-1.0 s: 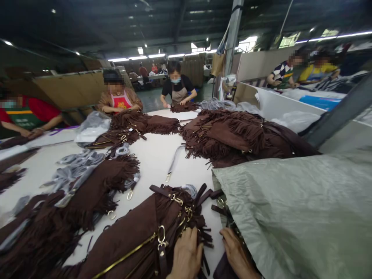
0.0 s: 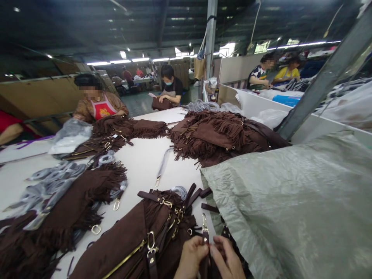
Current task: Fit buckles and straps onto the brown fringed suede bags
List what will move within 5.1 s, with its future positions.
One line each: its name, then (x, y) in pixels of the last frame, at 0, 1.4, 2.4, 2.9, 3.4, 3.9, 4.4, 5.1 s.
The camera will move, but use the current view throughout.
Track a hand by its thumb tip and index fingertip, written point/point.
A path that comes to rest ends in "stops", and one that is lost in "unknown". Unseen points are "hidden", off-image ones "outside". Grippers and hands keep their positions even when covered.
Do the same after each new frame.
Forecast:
brown wrist strap with gold clasp: (205, 250) (196, 263) (200, 245) (193, 243) (193, 249) (192, 255) (205, 232) (194, 197)
left hand: (209, 247)/(208, 248) (197, 238)/(196, 252) (189, 235)/(190, 235) (187, 232)/(189, 236) (187, 232)/(188, 233) (188, 233)/(188, 235) (180, 276)/(191, 259) (183, 234)/(182, 228)
right hand: (213, 243)/(210, 236) (201, 251)/(196, 261) (204, 237)/(199, 233) (195, 231)/(191, 228) (195, 236)/(190, 226) (196, 240)/(190, 229) (180, 215)/(182, 212) (213, 241)/(208, 236)

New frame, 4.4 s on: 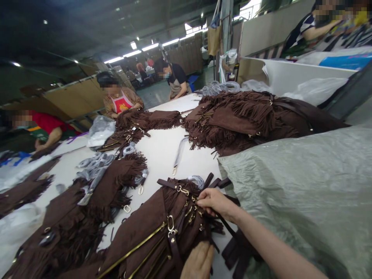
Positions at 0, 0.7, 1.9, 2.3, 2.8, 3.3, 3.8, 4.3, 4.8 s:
brown wrist strap with gold clasp: (224, 222) (212, 186) stops
brown wrist strap with gold clasp: hidden hidden (221, 248) (225, 245) (213, 240) (211, 239) (225, 240) (223, 241) (219, 237)
left hand: (200, 258)/(210, 245) (201, 221)/(200, 216) (198, 214)/(199, 215) (198, 220)/(202, 228) (205, 223)/(207, 233) (199, 226)/(203, 231) (201, 235)/(203, 223) (204, 234)/(207, 224) (201, 223)/(202, 218)
right hand: (197, 204)/(199, 202) (233, 231)/(228, 225) (223, 228)/(221, 223) (219, 224)/(219, 222) (206, 236)/(204, 224) (215, 236)/(209, 230) (225, 237)/(220, 231) (225, 240)/(219, 234) (221, 236)/(215, 230)

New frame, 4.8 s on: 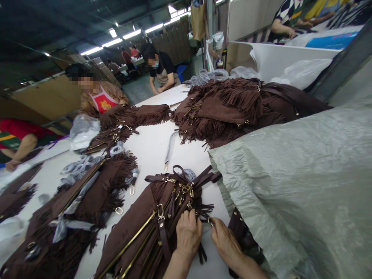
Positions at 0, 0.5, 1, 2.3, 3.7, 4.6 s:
brown wrist strap with gold clasp: (213, 228) (202, 227) (200, 228) (210, 227) (205, 197) (205, 197)
brown wrist strap with gold clasp: hidden hidden hidden hidden (219, 246) (203, 231)
left hand: (195, 217)/(195, 212) (191, 214)/(195, 217) (192, 213)/(196, 215) (193, 240)/(192, 220) (198, 218)/(196, 209) (199, 215)/(199, 225)
right hand: (215, 227)/(209, 222) (202, 214)/(198, 209) (200, 213)/(196, 209) (192, 203)/(191, 201) (218, 221)/(217, 221) (204, 228)/(199, 216)

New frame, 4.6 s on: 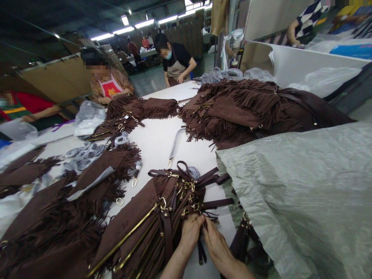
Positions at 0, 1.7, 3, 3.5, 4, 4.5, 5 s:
brown wrist strap with gold clasp: (205, 232) (203, 226) (222, 229) (215, 192) stops
right hand: (205, 229)/(201, 216) (207, 221)/(202, 220) (195, 208)/(196, 205) (219, 218)/(217, 217) (202, 217)/(198, 214) (202, 213)/(196, 211) (236, 219)/(239, 213)

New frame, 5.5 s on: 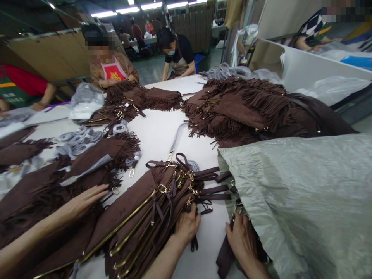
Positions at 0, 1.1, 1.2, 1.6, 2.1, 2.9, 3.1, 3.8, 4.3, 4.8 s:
brown wrist strap with gold clasp: (228, 240) (205, 214) (205, 214) (203, 219) (203, 217) (203, 214) (202, 213) (201, 212) (202, 211) (210, 220)
left hand: (197, 214)/(193, 206) (197, 212)/(197, 207) (196, 211)/(197, 208) (195, 210)/(199, 218) (196, 215)/(194, 205) (195, 214)/(196, 205) (195, 214)/(197, 206) stops
right hand: (231, 224)/(231, 214) (207, 214)/(201, 214) (208, 216)/(201, 210) (205, 222)/(200, 211) (208, 218)/(203, 214) (206, 215)/(204, 216) (204, 214)/(202, 215) (200, 214)/(200, 217) (200, 214)/(200, 216) (200, 214)/(199, 218)

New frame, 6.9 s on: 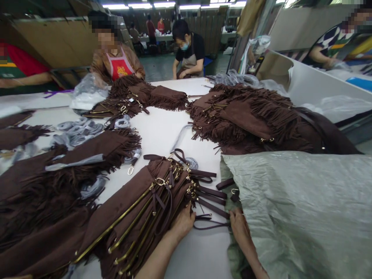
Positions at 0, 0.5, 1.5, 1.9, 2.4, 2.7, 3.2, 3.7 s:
brown wrist strap with gold clasp: hidden (210, 232) (212, 248) (208, 250) (210, 252) (213, 255) (211, 245) (208, 250)
right hand: (233, 211)/(229, 212) (208, 236)/(208, 234) (198, 219)/(198, 229) (194, 221)/(191, 220) (196, 216)/(195, 218) (200, 216)/(197, 217) (197, 206)/(198, 211) (191, 215)/(193, 218)

